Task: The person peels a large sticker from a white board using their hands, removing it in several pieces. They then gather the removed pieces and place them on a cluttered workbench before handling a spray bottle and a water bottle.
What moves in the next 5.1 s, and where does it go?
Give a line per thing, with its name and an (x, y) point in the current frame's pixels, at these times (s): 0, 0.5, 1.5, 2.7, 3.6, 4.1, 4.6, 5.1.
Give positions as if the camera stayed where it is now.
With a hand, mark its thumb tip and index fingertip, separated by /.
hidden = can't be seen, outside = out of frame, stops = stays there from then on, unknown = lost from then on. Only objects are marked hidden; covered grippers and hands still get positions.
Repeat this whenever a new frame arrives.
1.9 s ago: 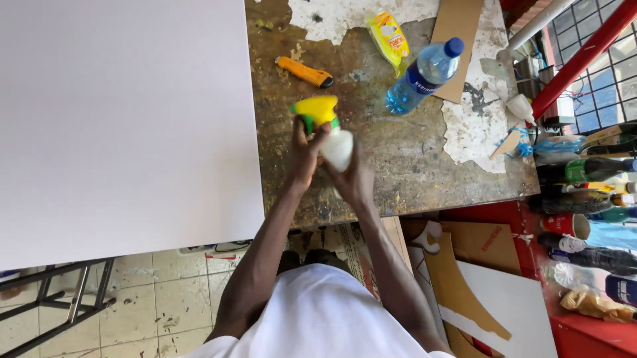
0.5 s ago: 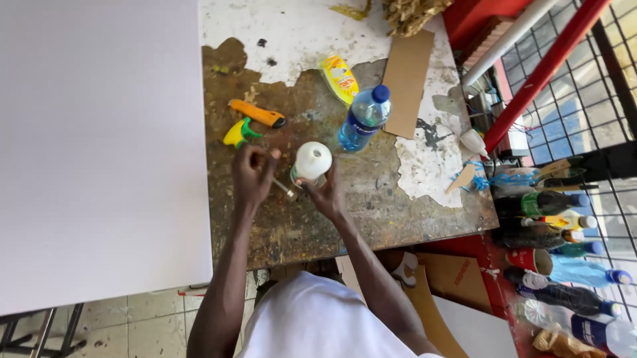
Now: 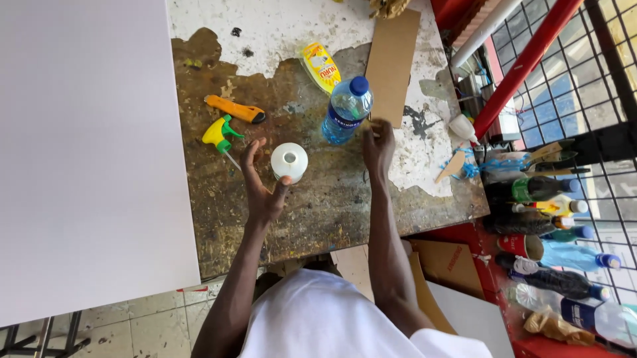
yellow dish soap bottle with green cap: (322, 70) (372, 82) (372, 189) (364, 95) (363, 90) (362, 94) (361, 103) (388, 126)
left hand: (290, 180)/(256, 141) (274, 175)/(245, 148) (324, 193)/(314, 167) (306, 167)/(279, 134) (305, 169)/(277, 134) (306, 168)/(277, 133) (306, 169)/(277, 134) (306, 168)/(279, 126)
right hand: (369, 127)/(373, 119) (422, 96)/(428, 93) (367, 195)/(360, 167) (326, 127)/(341, 105) (321, 126)/(337, 103) (324, 132)/(339, 110) (318, 140)/(336, 116) (367, 144)/(372, 127)

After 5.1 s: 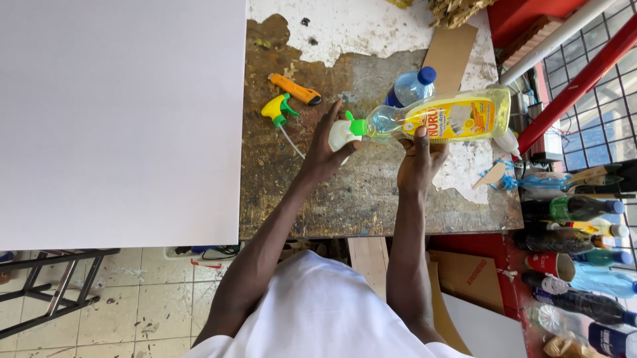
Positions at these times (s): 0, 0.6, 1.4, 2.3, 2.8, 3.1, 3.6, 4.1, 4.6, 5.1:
yellow dish soap bottle with green cap: (443, 118) (428, 148) (444, 182) (447, 65) stops
clear blue water bottle with dark blue label: (405, 93) (405, 93) (405, 93) (413, 174) (397, 170) (369, 174) (371, 188) (387, 162) (407, 138) (408, 130)
blue bottle cap: (427, 76) (427, 76) (427, 76) (430, 132) (389, 130) (352, 138) (287, 160) (281, 163) stops
left hand: (361, 144)/(341, 103) (377, 152)/(352, 97) (411, 155)/(411, 142) (437, 149)/(450, 135) (399, 132)/(408, 107) (369, 140)/(355, 124) (293, 160)/(289, 146) (357, 164)/(328, 114) (355, 153)/(334, 119) (354, 155)/(332, 121)
right hand: (425, 127)/(430, 115) (442, 153)/(425, 140) (458, 184)/(441, 176) (377, 203)/(383, 149) (363, 185)/(390, 146) (348, 191)/(375, 151) (347, 203)/(378, 168) (374, 181)/(398, 140) (406, 155)/(404, 113) (411, 145)/(402, 104)

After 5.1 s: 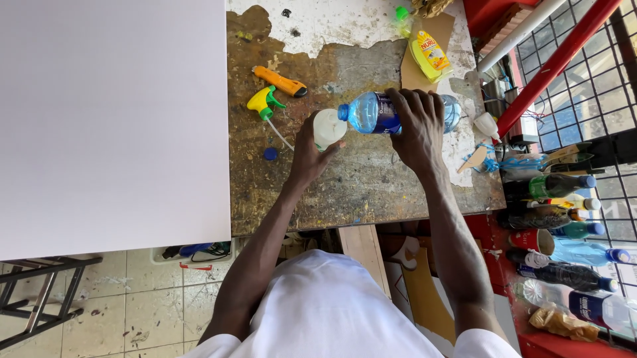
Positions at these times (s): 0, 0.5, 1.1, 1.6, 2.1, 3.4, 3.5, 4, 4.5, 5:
clear blue water bottle with dark blue label: (395, 113) (399, 110) (400, 108) (401, 107) (403, 105) (410, 100) (411, 100) (413, 98) stops
right hand: (398, 130)/(388, 89) (401, 127)/(390, 86) (402, 122)/(388, 84) (405, 121)/(389, 84) (408, 119)/(392, 82) (413, 111)/(397, 76) (413, 110)/(397, 76) (415, 103)/(404, 75) stops

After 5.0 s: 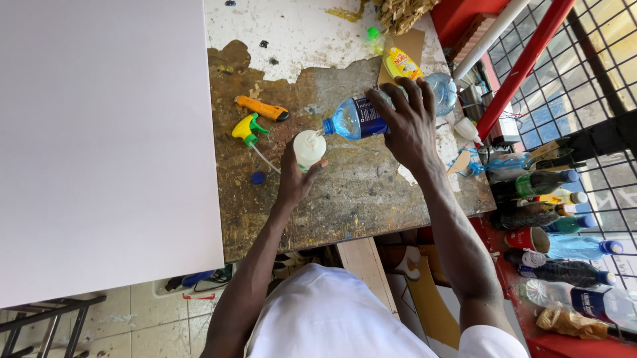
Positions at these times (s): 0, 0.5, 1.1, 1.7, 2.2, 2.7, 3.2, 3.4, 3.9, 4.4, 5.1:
clear blue water bottle with dark blue label: (385, 109) (386, 108) (387, 106) (389, 102) (390, 101) (387, 101) (386, 98) (385, 96) (377, 93) (370, 94) (364, 91)
right hand: (391, 117)/(369, 93) (390, 121)/(370, 92) (392, 117)/(370, 90) (392, 113)/(370, 87) (393, 111)/(370, 88) (388, 109)/(367, 89) (388, 104)/(361, 86) (387, 103)/(359, 85) (381, 102)/(348, 89) (377, 105)/(342, 95) (356, 102)/(330, 98)

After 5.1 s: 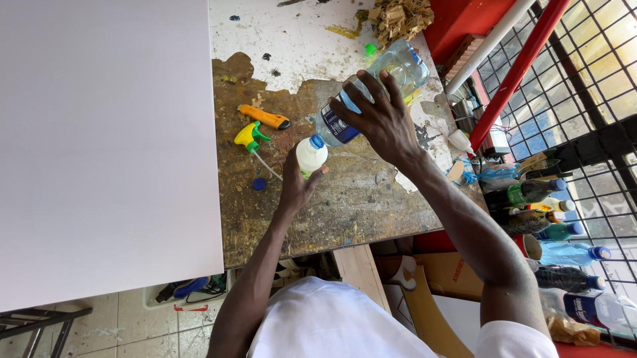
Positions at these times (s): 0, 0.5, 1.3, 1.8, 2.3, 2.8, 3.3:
clear blue water bottle with dark blue label: (366, 97) (361, 92) (363, 126) (300, 192) (275, 193) (274, 202) (266, 197)
blue bottle cap: (259, 184) (259, 184) (257, 179) (255, 177) (242, 177) (243, 169) (238, 172)
left hand: (327, 168)/(303, 142) (326, 168)/(303, 142) (277, 181)/(266, 162) (250, 172)/(256, 173) (239, 179)/(242, 166) (235, 172)/(236, 155) (232, 172)/(234, 157)
right hand: (358, 108)/(335, 103) (347, 107)/(326, 106) (372, 139)/(367, 103) (299, 214)/(311, 172) (287, 214)/(282, 169) (267, 226)/(282, 173) (264, 223)/(276, 171)

